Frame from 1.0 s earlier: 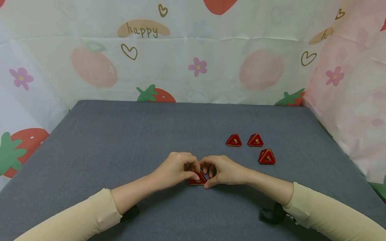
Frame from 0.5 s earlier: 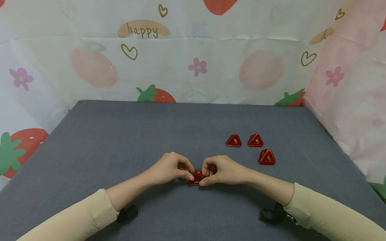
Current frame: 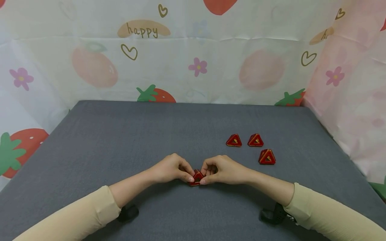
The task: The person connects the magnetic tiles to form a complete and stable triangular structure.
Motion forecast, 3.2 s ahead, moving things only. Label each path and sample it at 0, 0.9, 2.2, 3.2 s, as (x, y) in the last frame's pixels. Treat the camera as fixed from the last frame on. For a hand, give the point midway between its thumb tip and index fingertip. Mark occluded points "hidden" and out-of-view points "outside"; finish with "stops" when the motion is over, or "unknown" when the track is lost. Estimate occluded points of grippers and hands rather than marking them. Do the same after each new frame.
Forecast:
red magnetic tile pyramid: (197, 178) (198, 178) (203, 172) hidden

